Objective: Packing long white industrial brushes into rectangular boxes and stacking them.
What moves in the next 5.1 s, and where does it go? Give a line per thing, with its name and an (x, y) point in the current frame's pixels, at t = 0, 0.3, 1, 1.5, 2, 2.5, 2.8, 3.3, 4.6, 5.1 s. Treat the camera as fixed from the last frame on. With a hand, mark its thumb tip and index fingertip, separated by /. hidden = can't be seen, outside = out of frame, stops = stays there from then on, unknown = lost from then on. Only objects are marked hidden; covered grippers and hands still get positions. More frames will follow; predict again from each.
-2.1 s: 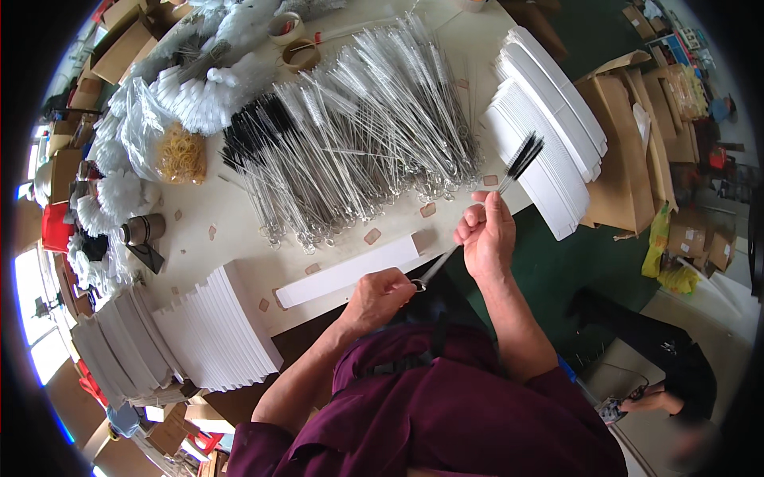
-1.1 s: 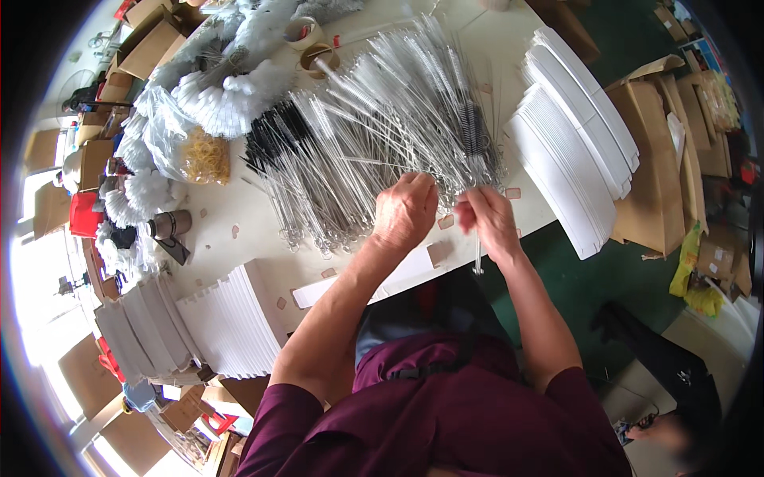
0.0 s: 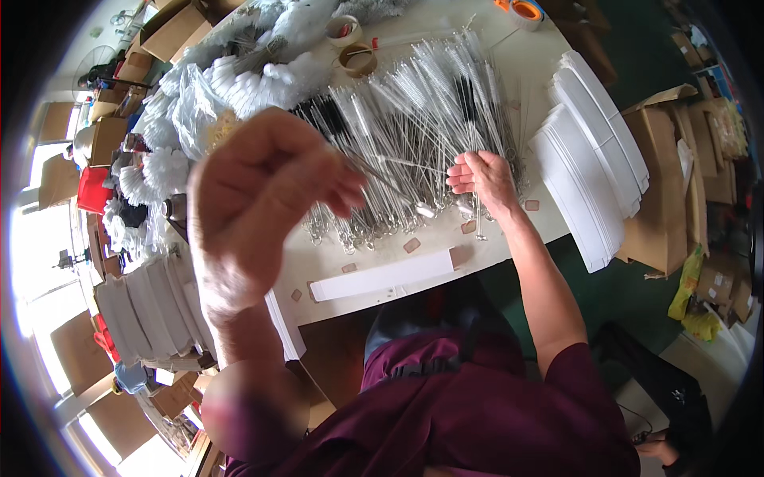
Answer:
bunch of wire brushes with black bristles: (475, 161) (405, 164) (421, 246) (457, 243) (478, 232) (416, 291) (422, 281) hidden (416, 262) (408, 258)
thin white-bristled wire brush: (384, 182) (430, 230) hidden hidden hidden hidden hidden hidden hidden hidden
long white cardboard box: (382, 275) (382, 275) (382, 275) (389, 277) (356, 250) (273, 212) (279, 219) (321, 241) (356, 306) (358, 307)
left hand: (310, 156)/(327, 152) (388, 225)/(389, 232) (340, 204)/(341, 207) (385, 293)/(372, 258) (350, 284)/(341, 269) (272, 210)/(277, 193) (282, 218)/(292, 201) (324, 237)/(343, 227) (386, 292)/(378, 273) (387, 289)/(374, 272)
right hand: (467, 151)/(455, 163) (411, 166)/(404, 187) (425, 252)/(420, 267) (456, 248)/(453, 265) (478, 231)/(468, 252) (425, 296)/(432, 314) (427, 285)/(438, 300) (395, 270)/(403, 251) (420, 225)/(432, 231) (422, 245)/(421, 247)

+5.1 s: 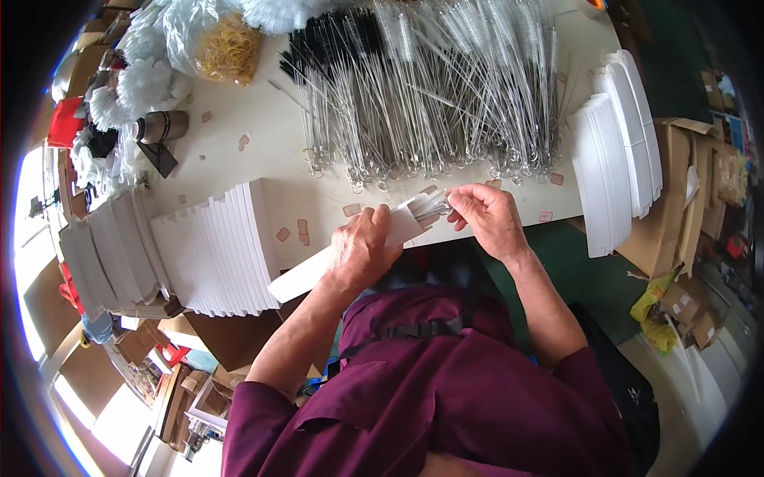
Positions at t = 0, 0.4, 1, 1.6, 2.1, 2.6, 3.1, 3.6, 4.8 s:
long white cardboard box: (349, 252) (353, 259) (380, 256) (398, 261) (402, 266) (402, 269) (396, 270) (382, 268) (254, 249)
left hand: (395, 239)/(384, 218) (402, 244)/(387, 223) (417, 260)/(403, 208) (424, 266)/(412, 224) (424, 264)/(407, 238) (419, 270)/(406, 237) (419, 266)/(405, 234) (411, 265)/(398, 238) (279, 243)/(269, 237)
right hand: (451, 197)/(445, 198) (427, 210)/(430, 204) (436, 230)/(423, 220) (428, 241)/(427, 231) (425, 238)/(427, 241) (424, 238)/(428, 245) (420, 245)/(422, 238) (409, 262)/(406, 234) (416, 235)/(415, 237)

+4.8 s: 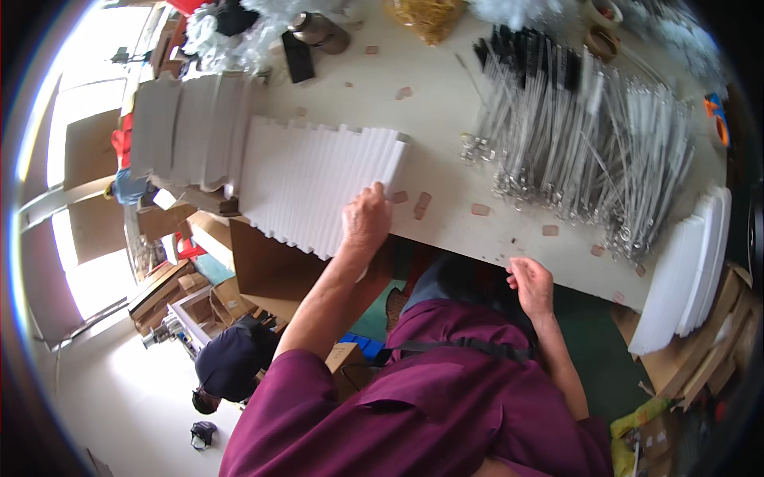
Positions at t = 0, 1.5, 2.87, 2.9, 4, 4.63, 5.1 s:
long white cardboard box: hidden (654, 287) (529, 251) (529, 250) (490, 242) (495, 255) (525, 262)
left hand: (385, 203)/(377, 192) (473, 239)/(464, 234) (522, 271)/(553, 234) (524, 269)/(555, 231) (503, 265)/(527, 236) (496, 274)/(509, 243) (518, 280)/(516, 256)
right hand: (515, 262)/(510, 262) (638, 322)/(660, 313) (575, 262)/(587, 252) (583, 260)/(599, 250) (558, 264)/(559, 261) (534, 286)/(548, 256) (580, 259)/(588, 244)

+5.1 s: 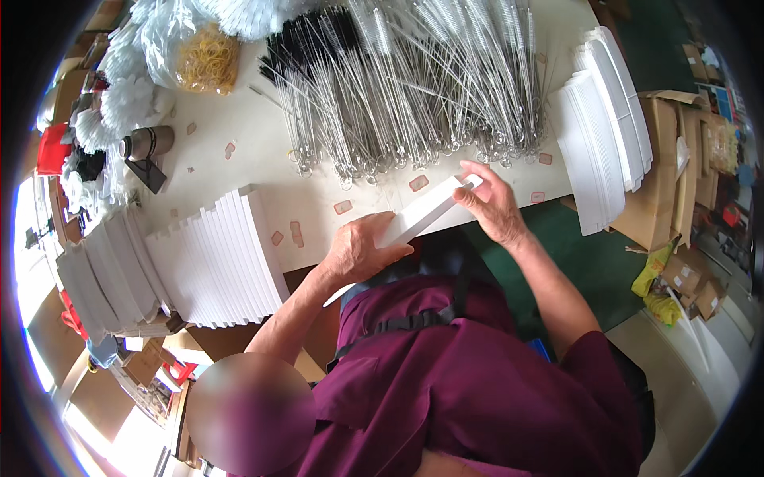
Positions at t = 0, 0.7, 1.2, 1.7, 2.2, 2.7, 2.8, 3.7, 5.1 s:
long white cardboard box: (403, 229) (403, 230) (392, 245) (393, 239) (416, 259) (439, 280) (438, 266) (369, 227) (383, 213)
left hand: (407, 249)/(394, 227) (411, 249)/(398, 228) (411, 257)/(400, 240) (391, 259)/(385, 231) (403, 261)/(398, 266) (425, 293)/(418, 283) (420, 276)/(414, 268) (355, 249)/(349, 214) (351, 238)/(337, 201)
right hand: (454, 193)/(462, 169) (422, 234)/(432, 180) (423, 253)/(427, 229) (423, 253)/(427, 220) (436, 251)/(438, 251) (463, 261)/(466, 255) (461, 248)/(464, 242) (406, 241)/(399, 210) (411, 314)/(414, 318)

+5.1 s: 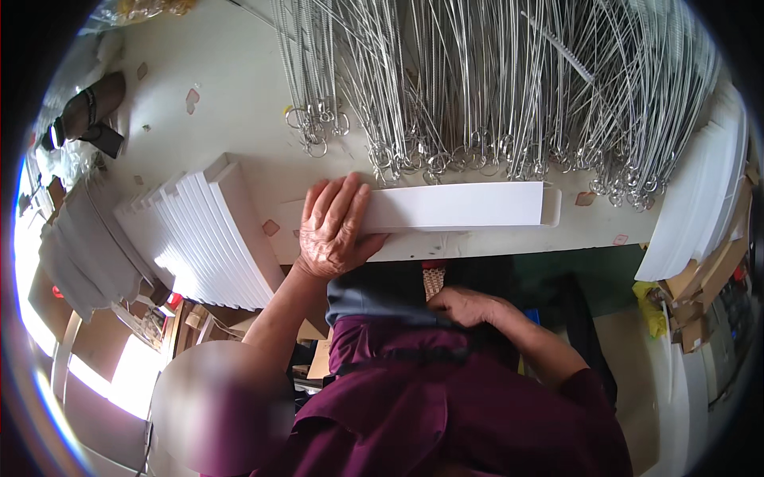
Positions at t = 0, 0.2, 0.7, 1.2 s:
right hand: (433, 318)/(434, 319) (435, 319)/(438, 320) (421, 303)/(417, 300) (408, 281)/(399, 274)

